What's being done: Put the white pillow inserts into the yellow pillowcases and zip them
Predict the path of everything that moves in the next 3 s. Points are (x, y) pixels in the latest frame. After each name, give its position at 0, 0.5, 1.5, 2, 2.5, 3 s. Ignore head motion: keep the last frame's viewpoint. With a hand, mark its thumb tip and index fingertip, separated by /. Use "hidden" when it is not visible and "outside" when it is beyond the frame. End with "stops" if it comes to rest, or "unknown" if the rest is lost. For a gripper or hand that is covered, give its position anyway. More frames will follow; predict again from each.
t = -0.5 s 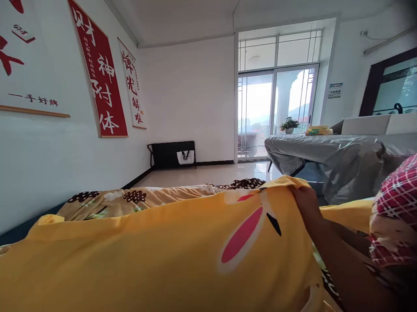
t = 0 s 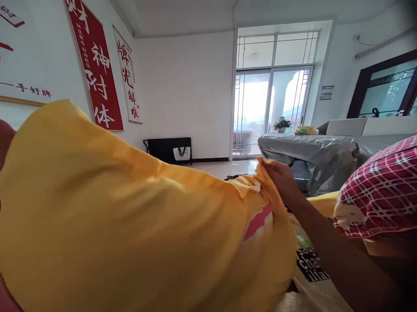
yellow rabbit-print pillowcase with white insert: hidden (170, 201) (240, 192) (174, 126) (174, 206) (177, 194)

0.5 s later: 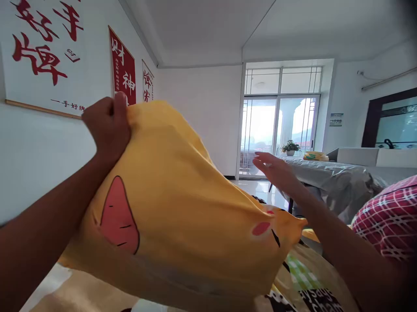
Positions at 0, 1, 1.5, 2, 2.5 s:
yellow rabbit-print pillowcase with white insert: (179, 212) (241, 211) (188, 149) (180, 219) (185, 207)
left hand: (118, 93)/(111, 119) (167, 157)/(172, 152) (110, 23)/(113, 46) (146, 108)/(119, 109) (137, 100)/(135, 96)
right hand: (253, 162)/(252, 158) (271, 99)/(276, 95) unknown

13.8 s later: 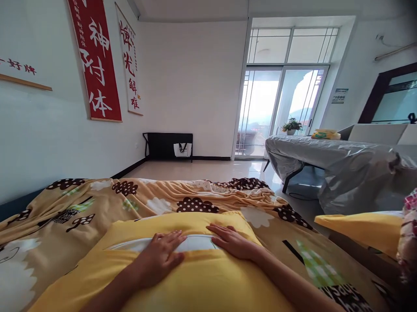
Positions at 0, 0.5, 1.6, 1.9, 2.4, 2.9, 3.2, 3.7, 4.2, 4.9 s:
yellow rabbit-print pillowcase with white insert: (182, 269) (184, 287) (186, 287) (185, 293) (185, 260) (183, 292) (185, 286) (180, 295) (179, 274) (171, 252)
left hand: (185, 253)/(189, 237) (143, 296)/(145, 279) (141, 246)/(136, 251) (140, 265)/(140, 258) (105, 196)/(100, 204) (110, 202)/(102, 210) (127, 243)/(120, 253) unknown
right hand: (212, 238)/(205, 226) (246, 278)/(242, 274) (244, 242)/(245, 240) (247, 245)/(244, 247) (249, 208)/(262, 216) (237, 212)/(244, 219) (227, 249)/(233, 262) (238, 236)/(246, 256) (247, 226)/(245, 231) (248, 228)/(244, 228)

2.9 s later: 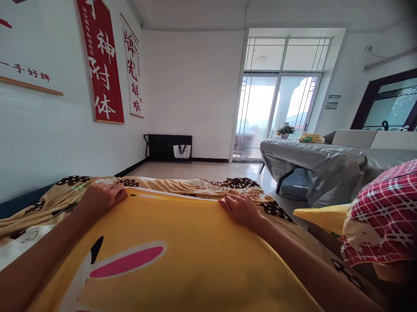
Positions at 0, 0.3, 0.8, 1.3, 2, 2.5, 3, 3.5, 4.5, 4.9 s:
yellow rabbit-print pillowcase with white insert: (176, 251) (179, 256) (174, 258) (174, 244) (168, 234) (174, 231) (171, 230) (174, 226) (173, 227) (171, 229)
left hand: (123, 188)/(116, 195) (133, 224)/(127, 232) unknown
right hand: (220, 198)/(227, 205) (213, 230)/(218, 241) (220, 217)/(227, 233) (228, 210)/(228, 215) (234, 217)/(232, 219) (241, 219)/(241, 224) (244, 227)/(245, 231) (220, 226)/(214, 217) (225, 221)/(220, 215) (234, 217)/(231, 221)

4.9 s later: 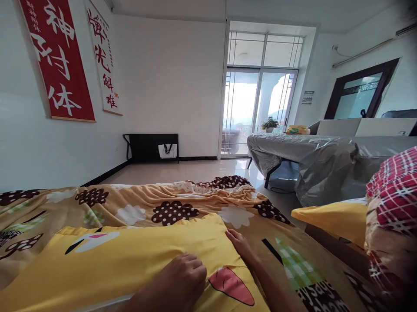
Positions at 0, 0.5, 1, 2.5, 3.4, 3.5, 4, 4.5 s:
yellow rabbit-print pillowcase with white insert: (134, 266) (134, 266) (134, 265) (140, 267) (104, 296) (90, 298) (88, 287) (109, 298)
left hand: (204, 280)/(198, 291) (205, 280)/(198, 292) (179, 288)/(193, 280) (165, 245)/(178, 240) (158, 276)/(168, 266) (152, 291)/(168, 270) (160, 296)/(176, 274) (189, 233)/(191, 233)
right hand: (224, 230)/(221, 233) (226, 233)/(222, 234) (236, 220)/(235, 217) (221, 257)/(208, 241) (213, 230)/(209, 230) (209, 230)/(205, 230) (216, 262)/(212, 255) (215, 266)/(200, 243)

